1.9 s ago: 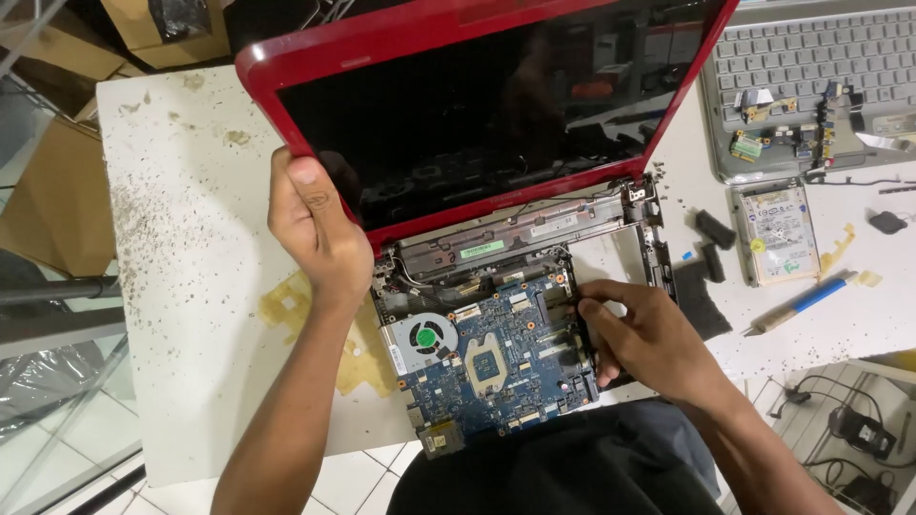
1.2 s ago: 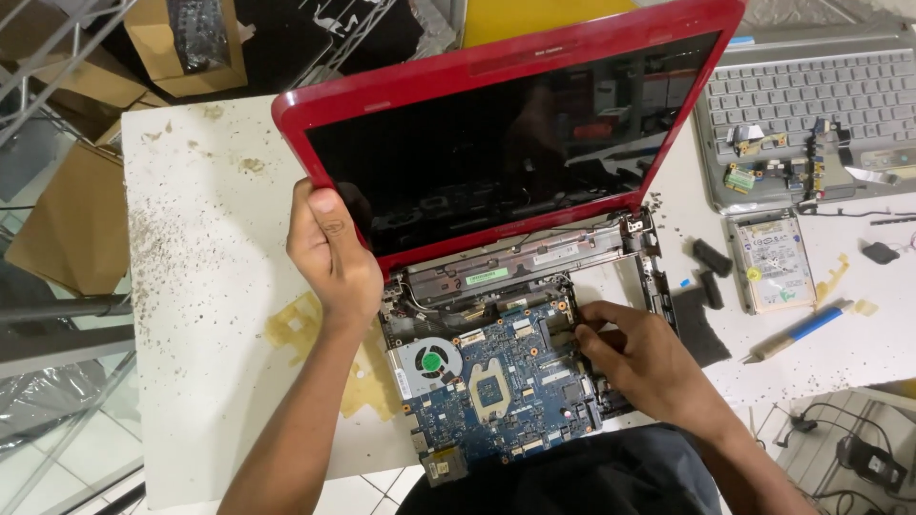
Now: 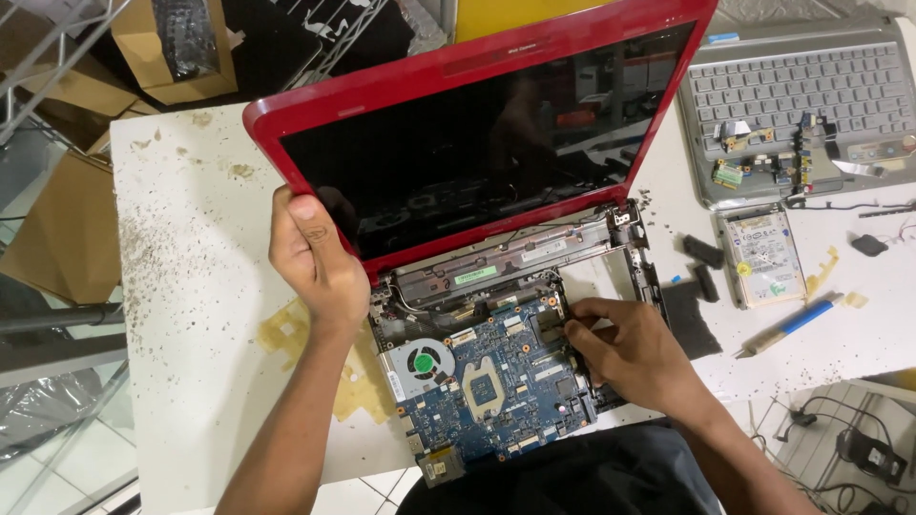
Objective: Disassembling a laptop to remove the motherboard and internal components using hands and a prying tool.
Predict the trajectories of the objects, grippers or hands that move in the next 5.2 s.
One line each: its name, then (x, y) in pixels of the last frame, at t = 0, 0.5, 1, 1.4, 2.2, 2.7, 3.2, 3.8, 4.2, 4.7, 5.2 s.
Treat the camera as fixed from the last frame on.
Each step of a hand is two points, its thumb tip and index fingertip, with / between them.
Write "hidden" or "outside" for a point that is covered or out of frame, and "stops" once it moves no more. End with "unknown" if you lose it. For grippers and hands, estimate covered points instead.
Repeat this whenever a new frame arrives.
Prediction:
red Toshiba laptop with exposed motherboard: (494, 237) (489, 240) (485, 235) (486, 239) (495, 234) (485, 247) (458, 251) (440, 263) (467, 251) (488, 241) (486, 241)
blue-handled prying tool: (792, 325) (792, 325) (792, 325) (792, 325) (792, 325) (799, 330) (799, 294) (427, 321) (822, 305) (844, 339) (846, 334)
left hand: (296, 202)/(336, 223) (299, 204)/(335, 223) (301, 207)/(332, 228) (298, 206)/(326, 226) (305, 202)/(321, 237) (289, 212)/(316, 238) (281, 216)/(323, 212) (268, 219)/(313, 227) (288, 205)/(312, 229) (303, 202)/(308, 238) (304, 203)/(311, 237)
right hand: (568, 329)/(565, 341) (574, 329)/(564, 327) (738, 332)/(748, 292) (896, 327)/(902, 324) (857, 339)/(880, 326) (787, 317)/(786, 352) (774, 283)/(773, 282) (412, 343)/(406, 320) (797, 292)/(791, 305) (806, 334)/(828, 339) (854, 336)/(839, 318)

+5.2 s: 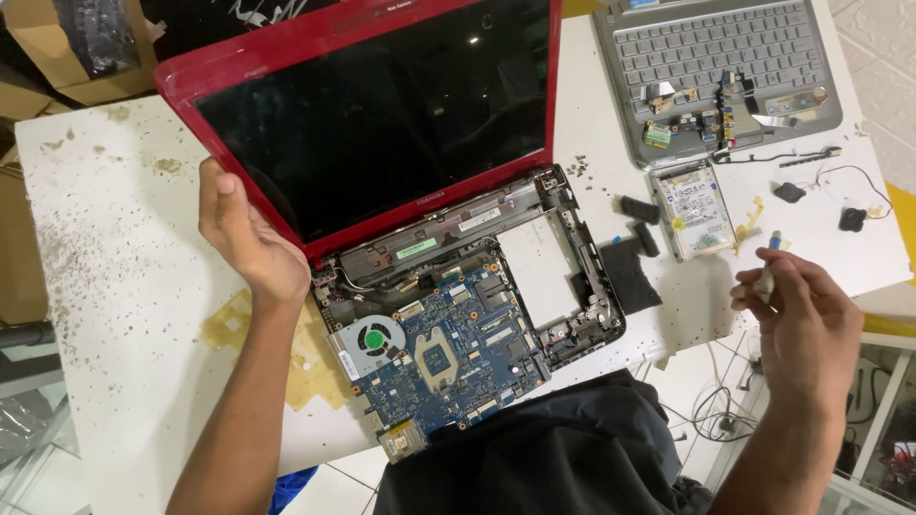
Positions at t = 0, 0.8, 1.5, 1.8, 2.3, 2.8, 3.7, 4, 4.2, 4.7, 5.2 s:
red Toshiba laptop with exposed motherboard: (426, 206) (397, 222) (384, 221) (382, 222) (387, 217) (393, 216) (408, 213) (410, 209) (409, 209) (419, 205) (415, 204)
blue-handled prying tool: (769, 263) (384, 311) (363, 311) (359, 313) (360, 312) (367, 311) (383, 312) (403, 314) (460, 319) (733, 267) (728, 259)
left hand: (229, 178)/(243, 215) (205, 173)/(250, 165) (207, 175)/(249, 170) (207, 175)/(250, 171) (207, 170)/(252, 167) (210, 166)/(257, 163) (221, 165)/(257, 170) (223, 162)/(257, 159) (223, 161)/(255, 158) (223, 159)/(257, 180) (221, 169)/(255, 176)
right hand: (777, 265)/(764, 251) (403, 327)/(346, 297) (369, 325)/(315, 298) (363, 322)/(313, 300) (361, 320)/(312, 304) (375, 317)/(316, 303) (410, 316)/(333, 300) (423, 326)/(357, 293) (451, 312)/(437, 302) (743, 240)/(772, 248) (767, 246)/(787, 238)

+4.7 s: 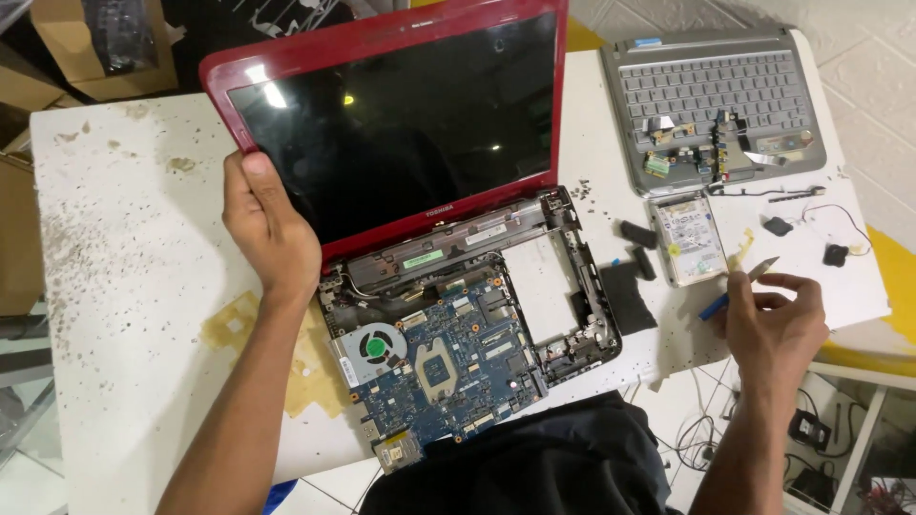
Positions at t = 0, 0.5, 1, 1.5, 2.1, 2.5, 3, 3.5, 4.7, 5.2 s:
red Toshiba laptop with exposed motherboard: (435, 219) (432, 217) (430, 228) (431, 226) (425, 223) (428, 223) (432, 222) (404, 219) (403, 224) (401, 227)
left hand: (253, 162)/(281, 185) (251, 172)/(279, 180) (220, 188)/(257, 196) (217, 191)/(255, 193) (222, 180)/(254, 193) (227, 178)/(256, 197) (226, 180)/(258, 200) (224, 179)/(260, 188) (235, 169)/(286, 162) (229, 172)/(277, 194)
right hand: (737, 271)/(764, 281) (760, 278)/(779, 271) (535, 312)/(519, 300) (525, 308)/(508, 300) (522, 324)/(515, 319) (524, 323)/(516, 311) (527, 319)/(515, 323) (506, 293)/(506, 280) (333, 408)/(320, 337) (341, 319)/(337, 313)

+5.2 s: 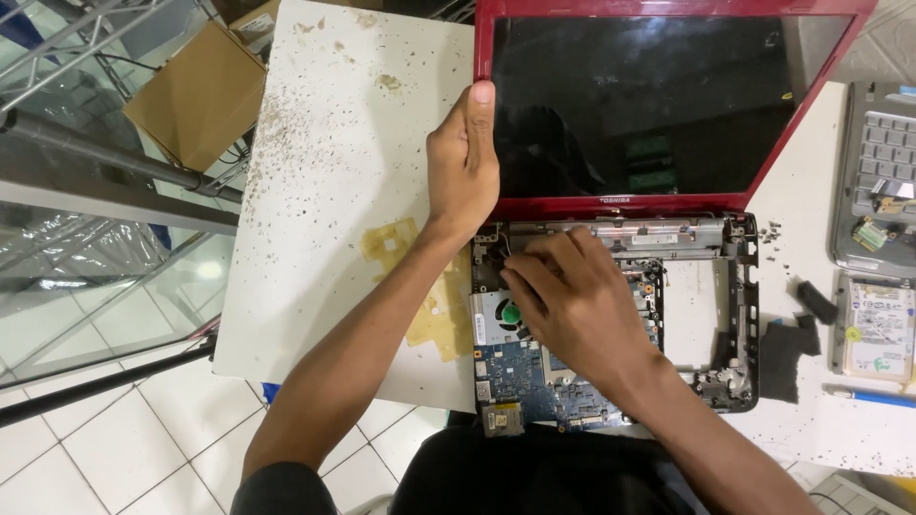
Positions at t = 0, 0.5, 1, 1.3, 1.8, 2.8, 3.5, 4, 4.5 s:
left hand: (486, 98)/(500, 134) (481, 99)/(493, 140) (482, 100)/(495, 138) (481, 101)/(495, 138) (480, 105)/(504, 126) (476, 102)/(508, 113) (474, 94)/(502, 124) (477, 91)/(501, 147) (477, 89)/(503, 147)
right hand: (508, 274)/(509, 267) (505, 261)/(497, 255) (498, 259)/(499, 251) (498, 248)/(501, 245) (490, 244)/(500, 247) (490, 256)/(504, 238) (493, 252)/(500, 240) (483, 252)/(495, 244) (484, 251)/(496, 242)

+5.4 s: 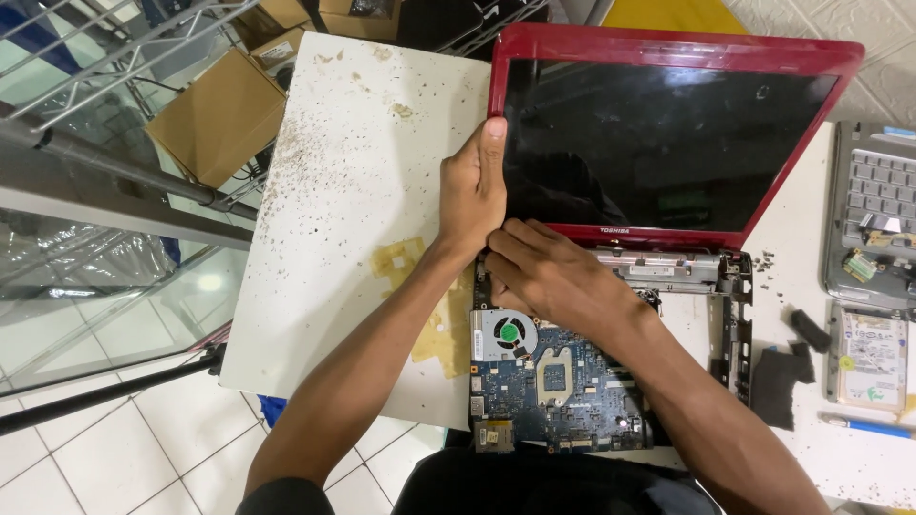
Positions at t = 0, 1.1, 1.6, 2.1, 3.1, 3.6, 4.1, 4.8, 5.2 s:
left hand: (492, 125)/(512, 175) (496, 128)/(507, 181) (495, 129)/(509, 181) (495, 131)/(509, 181) (494, 134)/(510, 182) (501, 137)/(507, 165) (501, 131)/(504, 159) (491, 126)/(505, 147) (482, 122)/(471, 104)
right hand: (491, 277)/(508, 271) (490, 279)/(505, 274) (492, 276)/(498, 265) (493, 275)/(497, 266) (492, 288)/(499, 281) (652, 278)/(644, 264) (864, 361)/(865, 354) (663, 422)/(671, 389) (619, 353)/(624, 331)

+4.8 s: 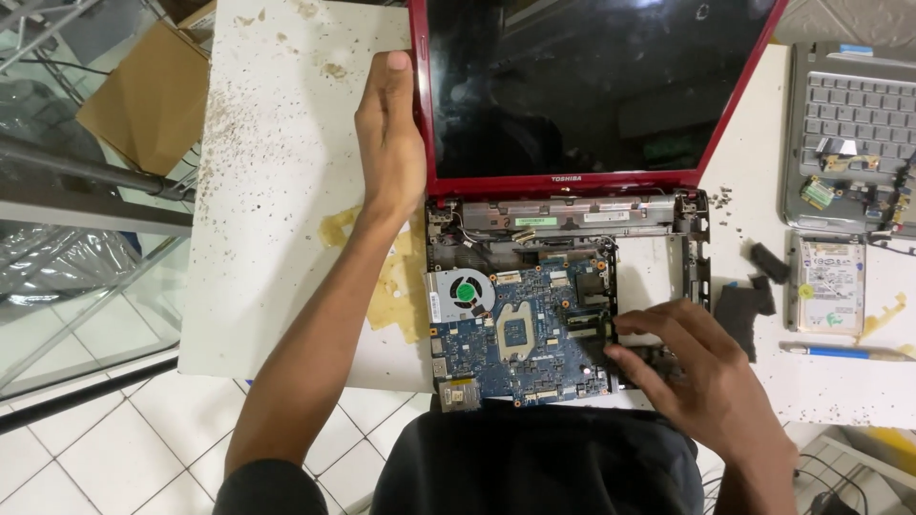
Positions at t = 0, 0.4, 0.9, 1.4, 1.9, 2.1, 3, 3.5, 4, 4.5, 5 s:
red Toshiba laptop with exposed motherboard: (567, 187) (564, 185) (564, 185) (564, 185) (564, 185) (564, 185) (562, 186) (582, 188) stops
left hand: (396, 64)/(425, 91) (382, 58)/(372, 41) (449, 216)/(451, 204) (409, 265)/(442, 244) (454, 255)/(442, 248) (447, 247)/(428, 238) (443, 249)/(413, 212) (458, 248)/(428, 241) (455, 247)/(437, 241) (447, 240)/(450, 239) (454, 249)/(432, 245)
right hand: (610, 361)/(618, 329) (562, 297)/(567, 275) outside outside (894, 316)/(901, 305) outside outside (744, 384)/(776, 347) (624, 382)/(702, 306) (618, 384)/(679, 312) (613, 385)/(647, 321)

